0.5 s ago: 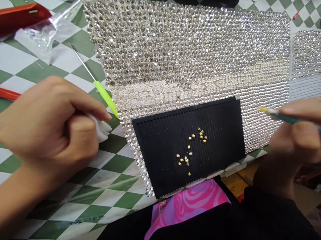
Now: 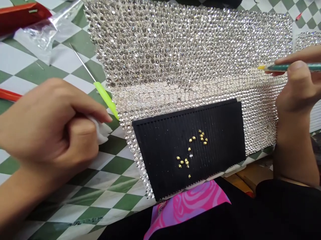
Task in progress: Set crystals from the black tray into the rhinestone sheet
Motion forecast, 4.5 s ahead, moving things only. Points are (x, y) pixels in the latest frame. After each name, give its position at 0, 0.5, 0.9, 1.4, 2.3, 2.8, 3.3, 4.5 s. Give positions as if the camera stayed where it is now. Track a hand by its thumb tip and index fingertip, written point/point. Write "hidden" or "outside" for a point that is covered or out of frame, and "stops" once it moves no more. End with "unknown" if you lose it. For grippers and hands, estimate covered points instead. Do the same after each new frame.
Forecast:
teal wax picker pencil with yellow tip: (293, 67) (287, 104) (265, 164) (262, 163) (300, 74) (294, 76) (267, 159) (293, 74)
left hand: (90, 125)/(102, 127) (80, 124)/(95, 125) (80, 127)/(96, 126) (87, 127)/(103, 125) (82, 125)/(98, 126) (84, 129)/(101, 126) (84, 129)/(102, 126) (81, 120)/(102, 122)
right hand: (296, 64)/(277, 65) (275, 115)/(259, 108) (231, 149)/(219, 146) (225, 153)/(218, 146) (289, 69)/(284, 67) (279, 73)/(276, 66) (232, 146)/(218, 142) (287, 70)/(280, 68)

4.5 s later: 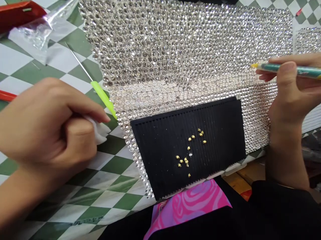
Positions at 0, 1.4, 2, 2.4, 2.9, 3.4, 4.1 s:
teal wax picker pencil with yellow tip: (293, 71) (262, 157) (257, 159) (254, 158) (258, 159) (296, 67) (282, 128)
left hand: (78, 120)/(100, 121) (83, 127)/(99, 126) (86, 128)/(104, 126) (87, 128)/(106, 127) (80, 126)/(102, 125) (88, 127)/(107, 126) (87, 125)/(106, 125)
right hand: (288, 66)/(281, 64) (226, 145)/(216, 140) (224, 147)/(214, 142) (219, 147)/(211, 141) (225, 150)/(216, 143) (296, 61)/(290, 63) (266, 118)/(252, 112)

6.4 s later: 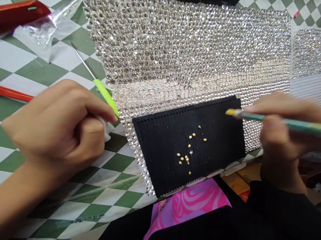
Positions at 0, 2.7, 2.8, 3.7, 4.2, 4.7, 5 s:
teal wax picker pencil with yellow tip: (281, 123) (268, 141) (258, 162) (250, 161) (279, 100) (297, 63) (299, 66)
right hand: (256, 113)/(244, 109) (247, 141)/(236, 128) (236, 147)/(224, 134) (214, 153)/(204, 147) unknown

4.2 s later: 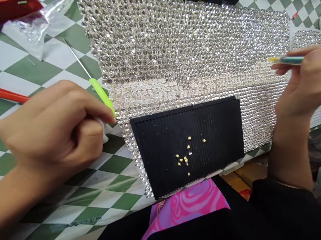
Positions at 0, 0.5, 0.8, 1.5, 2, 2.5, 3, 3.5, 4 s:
teal wax picker pencil with yellow tip: (278, 102) (296, 65) (297, 67) (250, 160) (254, 158) (254, 162) (253, 165) stops
small gold-backed crystal: (190, 138) (190, 138) (190, 138) (190, 139) (193, 139) (193, 139) (192, 139) (195, 139) (197, 138)

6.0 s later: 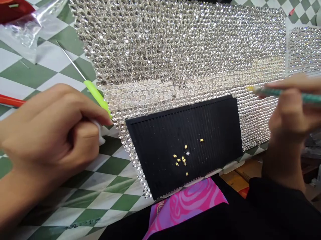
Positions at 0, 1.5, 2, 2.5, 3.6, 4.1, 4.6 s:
teal wax picker pencil with yellow tip: (288, 94) (299, 71) (291, 72) hidden hidden (300, 66) hidden
right hand: (278, 93)/(276, 87) outside/(313, 71) (284, 67)/(276, 65) unknown

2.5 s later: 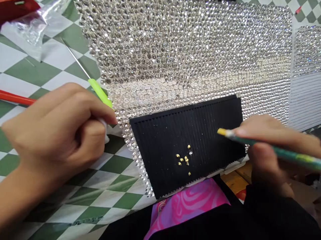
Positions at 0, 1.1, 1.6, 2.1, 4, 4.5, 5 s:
teal wax picker pencil with yellow tip: hidden hidden (306, 66) hidden hidden (302, 63) (267, 159)

